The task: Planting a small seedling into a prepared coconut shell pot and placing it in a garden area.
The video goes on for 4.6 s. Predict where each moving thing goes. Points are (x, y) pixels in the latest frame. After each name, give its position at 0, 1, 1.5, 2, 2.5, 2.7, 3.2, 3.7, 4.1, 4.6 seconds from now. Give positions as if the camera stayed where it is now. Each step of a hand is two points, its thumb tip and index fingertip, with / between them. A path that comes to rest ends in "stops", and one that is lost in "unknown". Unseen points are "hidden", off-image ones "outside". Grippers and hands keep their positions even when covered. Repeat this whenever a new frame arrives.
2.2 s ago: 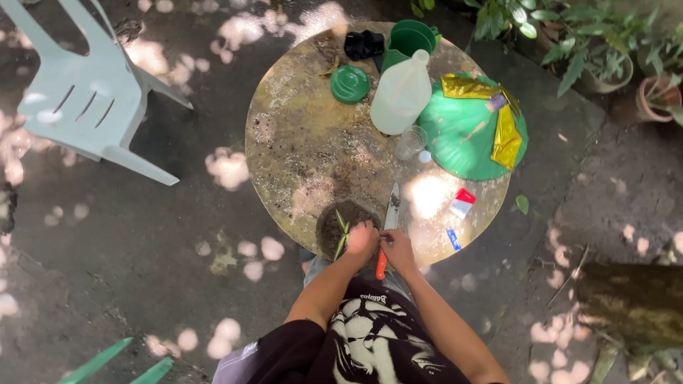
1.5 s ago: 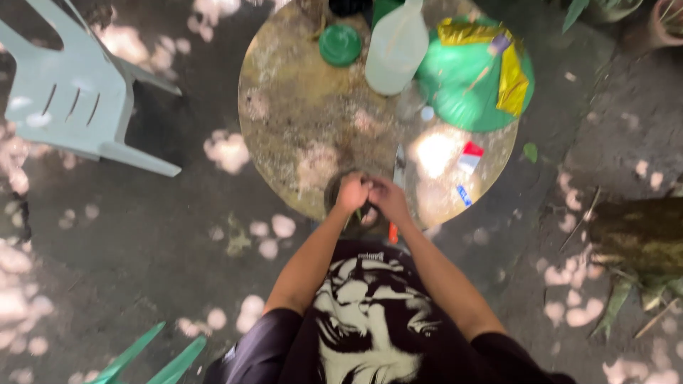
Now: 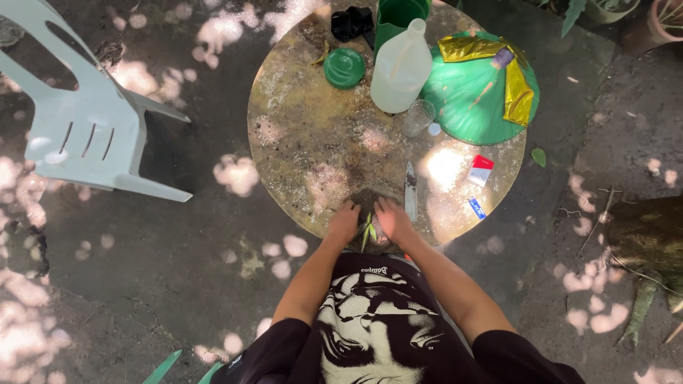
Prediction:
left hand: (354, 221)/(359, 208) (360, 217)/(360, 211) (367, 204)/(365, 202) (374, 200)/(368, 206) (370, 199)/(372, 204) (369, 199)/(369, 203) (375, 213)/(370, 206) (381, 244)/(372, 239) (378, 242)/(374, 233) (379, 231)/(375, 230)
right hand: (381, 217)/(377, 202) (379, 214)/(379, 207) (383, 208)/(381, 203) (382, 204)/(382, 205) (387, 204)/(383, 196) (386, 202)/(382, 193) (385, 209)/(381, 197) (391, 234)/(386, 222) (382, 231)/(384, 222) (374, 226)/(377, 225)

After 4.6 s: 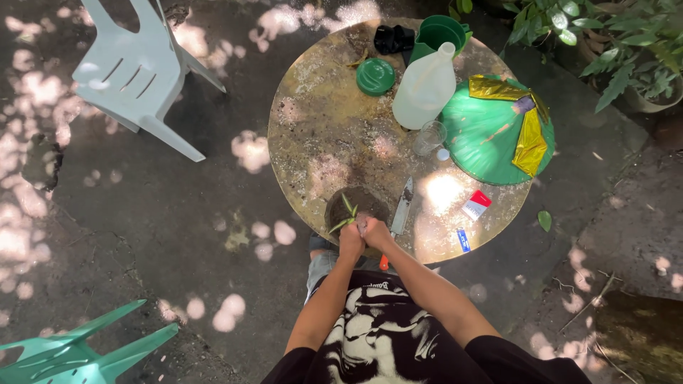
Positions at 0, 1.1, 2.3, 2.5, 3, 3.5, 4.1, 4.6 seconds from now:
small green seedling: (349, 214) (351, 212) (348, 202) stops
left hand: (363, 227)/(360, 226) (368, 220)/(366, 216) (363, 203)/(364, 215) (361, 206)/(366, 208) (358, 204)/(358, 208) (358, 205)/(361, 210) (366, 206)/(370, 207) (371, 210)/(374, 212)
right hand: (360, 222)/(363, 223) (368, 228)/(366, 213) (370, 202)/(374, 208) (373, 206)/(371, 202) (372, 205)/(370, 202) (367, 212)/(366, 203) (374, 204)/(371, 213) (374, 206)/(372, 207)

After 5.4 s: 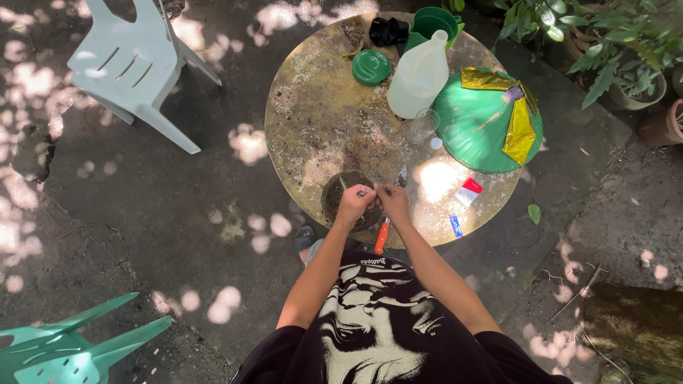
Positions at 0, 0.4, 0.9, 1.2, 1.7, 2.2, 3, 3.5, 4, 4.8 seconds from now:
left hand: (374, 191)/(373, 195) (371, 192)/(370, 196) (363, 200)/(365, 201) (362, 207)/(361, 204) (357, 215)/(357, 200) (349, 220)/(350, 206) (347, 221)/(348, 205) (348, 220)/(349, 210) (347, 212)/(347, 210) (358, 198)/(360, 196)
right hand: (375, 183)/(375, 196) (373, 188)/(372, 199) (373, 200)/(372, 197) (369, 207)/(370, 198) (359, 218)/(357, 214) (349, 225)/(345, 216) (357, 227)/(366, 215) (354, 215)/(354, 214) (347, 213)/(350, 208) (362, 201)/(362, 195)

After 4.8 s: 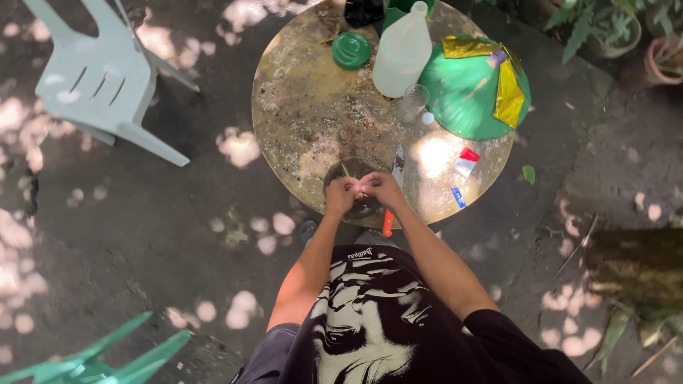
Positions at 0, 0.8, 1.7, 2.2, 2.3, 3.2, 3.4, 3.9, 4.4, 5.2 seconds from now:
left hand: (358, 186)/(359, 184) (357, 191)/(357, 181) (351, 215)/(347, 201) (348, 209)/(347, 200) (348, 210)/(347, 201) (345, 202)/(344, 201) (348, 203)/(344, 201) (359, 205)/(353, 201) (364, 199)/(357, 197) (360, 185)/(360, 193)
right hand: (362, 188)/(361, 183) (373, 180)/(364, 175) (365, 220)/(354, 205) (354, 222)/(356, 204) (351, 222)/(354, 205) (350, 206)/(343, 206) (348, 202)/(344, 201) (358, 206)/(354, 202) (369, 207)/(361, 196) (363, 186)/(365, 185)

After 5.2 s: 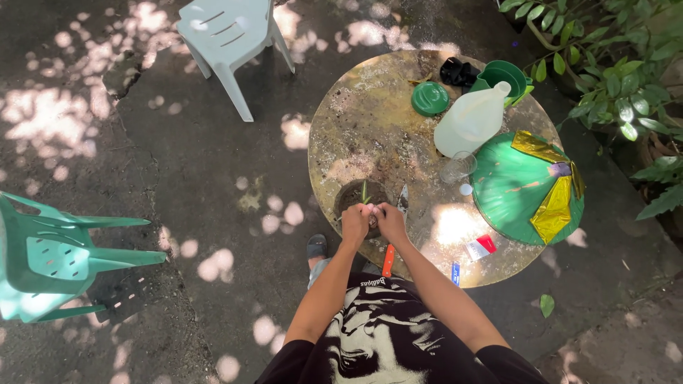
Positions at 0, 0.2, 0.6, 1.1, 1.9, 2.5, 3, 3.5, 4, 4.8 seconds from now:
small green seedling: (364, 197) (365, 195) (365, 197) (365, 198) (367, 197) (373, 219) (355, 222) hidden hidden hidden
left hand: (371, 203)/(368, 211) (372, 201)/(369, 211) (366, 209)/(367, 206) (368, 208)/(371, 206) (373, 200)/(370, 204) (371, 217)/(371, 208) (353, 204)/(357, 203) (351, 193)/(367, 204) (356, 193)/(370, 202) (359, 190)/(366, 195)
right hand: (374, 208)/(376, 208) (374, 205)/(376, 208) (378, 209)/(374, 207) (378, 214)/(378, 208) (389, 217)/(381, 201) (375, 185)/(371, 177) (359, 198)/(365, 188) (354, 208)/(362, 189) (353, 214)/(356, 203) (361, 200)/(359, 188)

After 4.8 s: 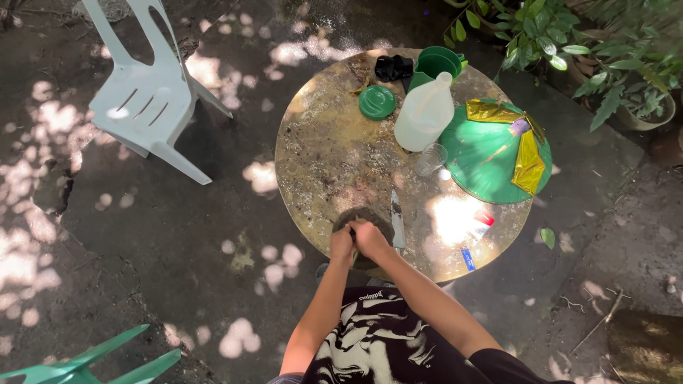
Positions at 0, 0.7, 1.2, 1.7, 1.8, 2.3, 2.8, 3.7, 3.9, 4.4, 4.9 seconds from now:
small green seedling: hidden (361, 231) (363, 231) (364, 232) (363, 231) (362, 227) (357, 231) (348, 238) stops
left hand: (347, 224)/(355, 226) (372, 234)/(369, 233) (370, 226)/(368, 228) (369, 221)/(371, 231) (370, 221)/(371, 230) (370, 225)/(373, 222) (353, 223)/(356, 211) (344, 223)/(341, 232) (349, 220)/(345, 230) (352, 226)/(348, 231) (352, 233)/(349, 230)
right hand: (354, 237)/(347, 226) (377, 242)/(370, 227) (379, 231)/(375, 223) (375, 225)/(380, 230) (377, 224)/(380, 229) (382, 227)/(376, 218) (383, 224)/(372, 217) (371, 223)/(376, 224) (368, 220)/(378, 223) (367, 219)/(374, 224) (354, 233)/(354, 223)

